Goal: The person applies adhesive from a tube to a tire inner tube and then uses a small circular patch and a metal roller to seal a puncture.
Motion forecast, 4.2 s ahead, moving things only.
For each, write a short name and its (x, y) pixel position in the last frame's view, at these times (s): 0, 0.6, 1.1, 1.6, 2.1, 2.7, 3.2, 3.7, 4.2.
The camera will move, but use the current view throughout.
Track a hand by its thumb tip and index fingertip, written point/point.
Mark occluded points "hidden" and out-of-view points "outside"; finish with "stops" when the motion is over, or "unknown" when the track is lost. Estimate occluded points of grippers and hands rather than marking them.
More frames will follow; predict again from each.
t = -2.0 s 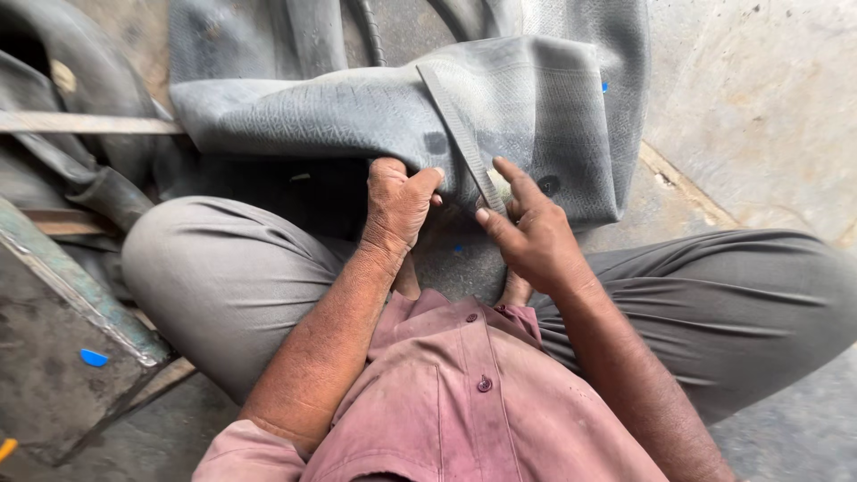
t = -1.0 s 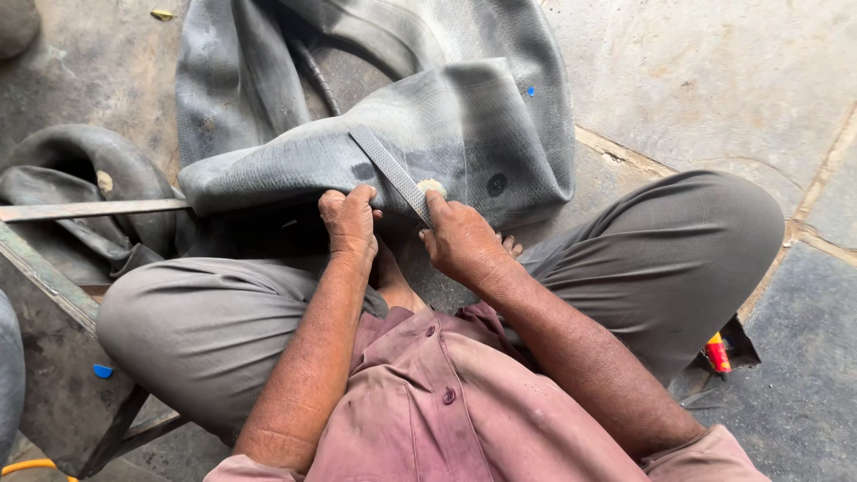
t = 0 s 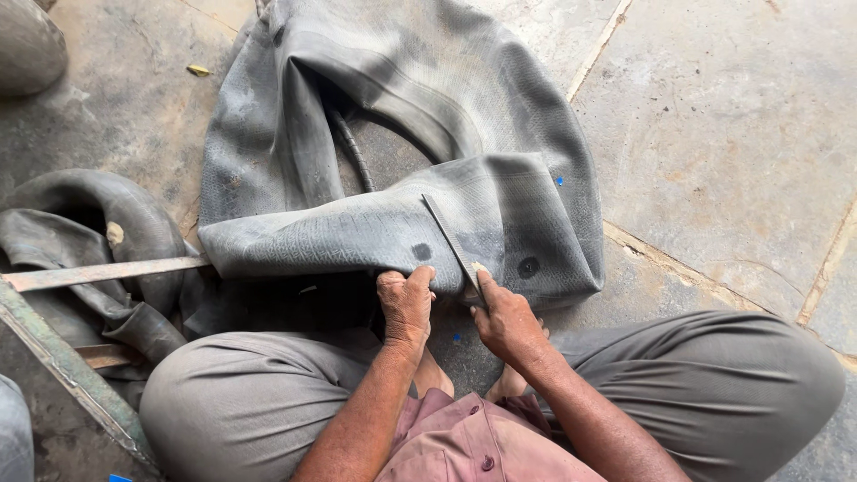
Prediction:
large grey deflated inner tube: (402, 201) (396, 211) (389, 210) stops
flat metal file: (453, 246) (478, 237) (460, 256) (467, 250) (470, 261) (469, 278) (469, 275) (464, 272) (462, 274)
left hand: (427, 268)/(419, 291) (429, 275)/(425, 294) (434, 268)/(435, 276) (435, 262)/(436, 276) (437, 260)/(438, 276) (444, 263)/(438, 291) (449, 265)/(438, 293) (450, 269)/(439, 286) (449, 269)/(443, 276)
right hand: (473, 307)/(482, 265) (485, 316)/(495, 272) (500, 330)/(501, 291) (509, 321)/(507, 284) (518, 339)/(515, 298) (516, 353)/(513, 311) (514, 350)/(512, 309) (511, 345)/(508, 305) (506, 342)/(501, 299)

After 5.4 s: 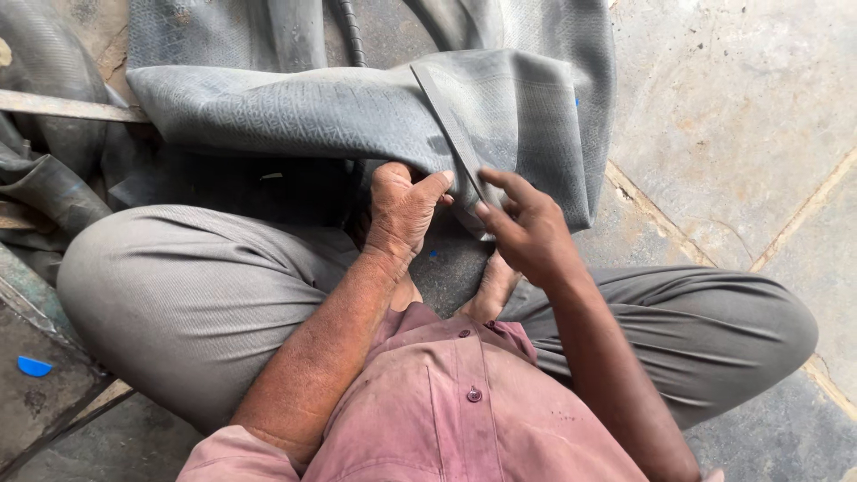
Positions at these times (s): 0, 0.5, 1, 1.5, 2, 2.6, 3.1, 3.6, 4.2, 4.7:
flat metal file: (453, 138) (454, 139) (455, 143) (464, 158) (461, 134) (712, 452) (696, 478) (690, 461) (527, 134) (459, 174)
left hand: (449, 171)/(443, 178) (446, 169)/(429, 187) (443, 173)/(429, 186) (435, 177)/(419, 198) (431, 173)/(417, 196) (431, 168)/(417, 183) (430, 171)/(414, 188) (430, 173)/(415, 189) (438, 168)/(429, 183) (440, 169)/(426, 191)
right hand: (479, 206)/(485, 167) (482, 211)/(488, 172) (485, 217)/(491, 175) (495, 233)/(499, 189) (488, 211)/(506, 161) (631, 368)/(615, 305) (637, 391)/(639, 328) (641, 389)/(641, 323) (518, 227)/(527, 204) (481, 255)/(490, 206)

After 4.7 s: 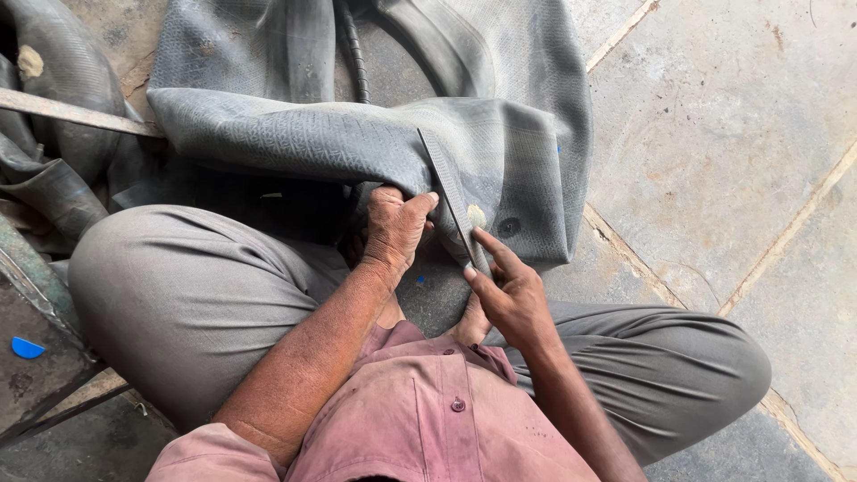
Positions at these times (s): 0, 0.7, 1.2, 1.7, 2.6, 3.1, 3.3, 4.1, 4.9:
large grey deflated inner tube: (382, 127) (376, 126) (386, 119) (382, 119) (459, 143) (452, 150) (410, 138) (421, 117) (403, 111)
flat metal file: (453, 201) (451, 205) (501, 172) outside (587, 402) hidden hidden hidden hidden
red and yellow adhesive tube: hidden hidden hidden (632, 410) (632, 410) (632, 410) (630, 396) (681, 390) (587, 120)
left hand: (435, 196)/(421, 215) (433, 201)/(411, 217) (420, 172)/(410, 200) (406, 155)/(406, 185) (377, 152)/(366, 163) (363, 161)/(365, 167) (375, 157)/(365, 186) (400, 162)/(394, 204) (397, 156)/(412, 178)
right hand: (470, 277)/(480, 232) (472, 278)/(480, 237) (501, 239)/(508, 214) (790, 360)/(804, 352) (579, 396)/(588, 400) (563, 402)/(570, 407) (630, 395)/(639, 398) (496, 259)/(511, 252) (605, 136)/(583, 124)

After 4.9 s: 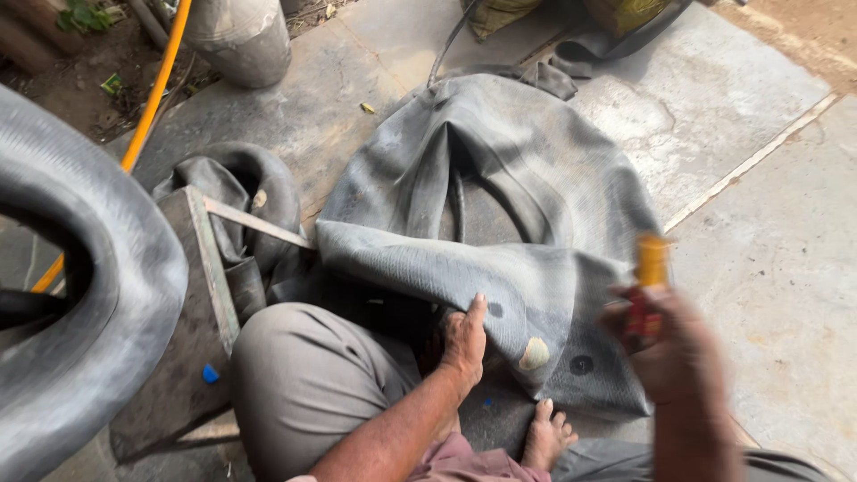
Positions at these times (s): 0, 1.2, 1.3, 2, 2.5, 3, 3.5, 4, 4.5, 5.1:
red and yellow adhesive tube: (647, 288) (564, 284) (540, 292) (586, 278) (564, 294) (549, 295) (547, 297) stops
small black tube cap: hidden hidden (529, 338) (555, 320) (516, 308) (500, 295) stops
left hand: (479, 295)/(490, 315) (468, 305)/(492, 330) (469, 304)/(492, 330) (471, 308)/(439, 326) (496, 300)/(489, 286) (501, 306)/(498, 289) stops
right hand: (665, 303)/(646, 290) (558, 287)/(542, 288) (548, 292)/(527, 295) (584, 282)/(582, 275) (580, 292)/(591, 279) (593, 293)/(580, 287) (582, 294)/(573, 290) stops

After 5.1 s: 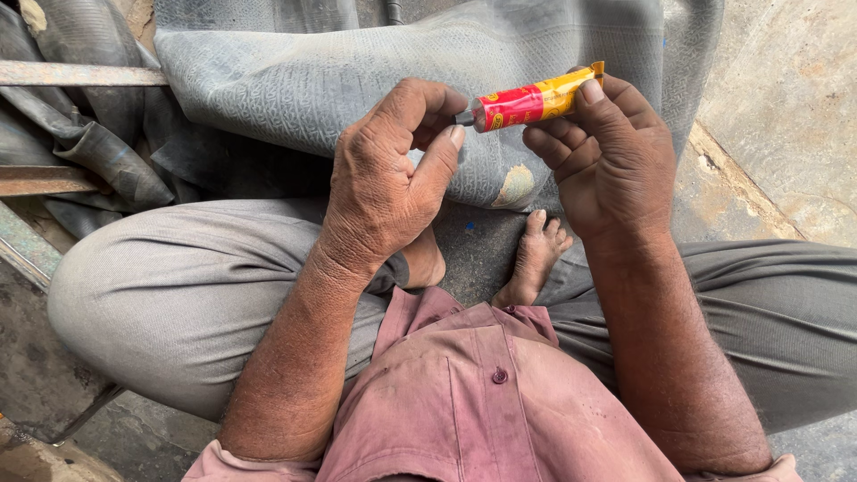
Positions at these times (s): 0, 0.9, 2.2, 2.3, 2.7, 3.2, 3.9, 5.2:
red and yellow adhesive tube: (537, 100) (521, 122) (503, 124) (499, 129) (507, 127) (539, 105) (543, 104) (547, 108)
small black tube cap: (463, 118) (444, 136) (447, 133) (447, 134) (449, 130) (458, 122) (472, 124) (478, 131)
left hand: (460, 131)/(457, 105) (440, 134)/(435, 134) (443, 133)/(436, 132) (442, 132)/(435, 132) (442, 130)/(437, 130) (452, 122)/(451, 124) (469, 128)/(462, 124) (486, 123)/(466, 130)
right hand: (600, 85)/(581, 77) (574, 98)/(566, 88) (545, 113)/(555, 92) (542, 112)/(554, 93) (543, 112)/(552, 93) (604, 86)/(588, 78) stops

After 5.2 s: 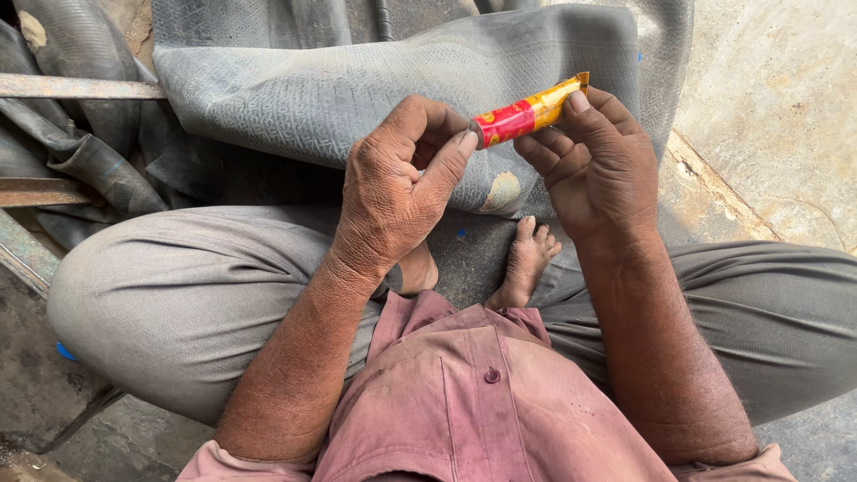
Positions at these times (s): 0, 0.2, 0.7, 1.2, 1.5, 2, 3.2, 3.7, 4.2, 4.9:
large grey deflated inner tube: (422, 67) (422, 67) (422, 67) (422, 67) (422, 67) (422, 67) (422, 67) (422, 67) (408, 80) (422, 111)
red and yellow adhesive tube: (530, 114) (531, 112) (534, 111) (535, 112) (535, 111) (555, 108) (713, 375) (718, 396) hidden hidden
small black tube cap: (466, 137) (468, 133) (464, 132) (467, 134) (467, 133) (480, 119) hidden hidden hidden hidden
left hand: (473, 128)/(454, 136) (466, 123)/(449, 149) (474, 135)/(457, 130) (464, 127)/(453, 150) (463, 128)/(454, 143) (440, 103)/(437, 117) unknown
right hand: (584, 96)/(569, 87) (585, 96)/(571, 87) (588, 95)/(575, 87) (587, 96)/(575, 87) (589, 95)/(578, 86) (609, 83)/(591, 73) (698, 361)/(715, 357) (853, 343)/(843, 335) (765, 143)/(816, 83) (440, 255)/(456, 177)

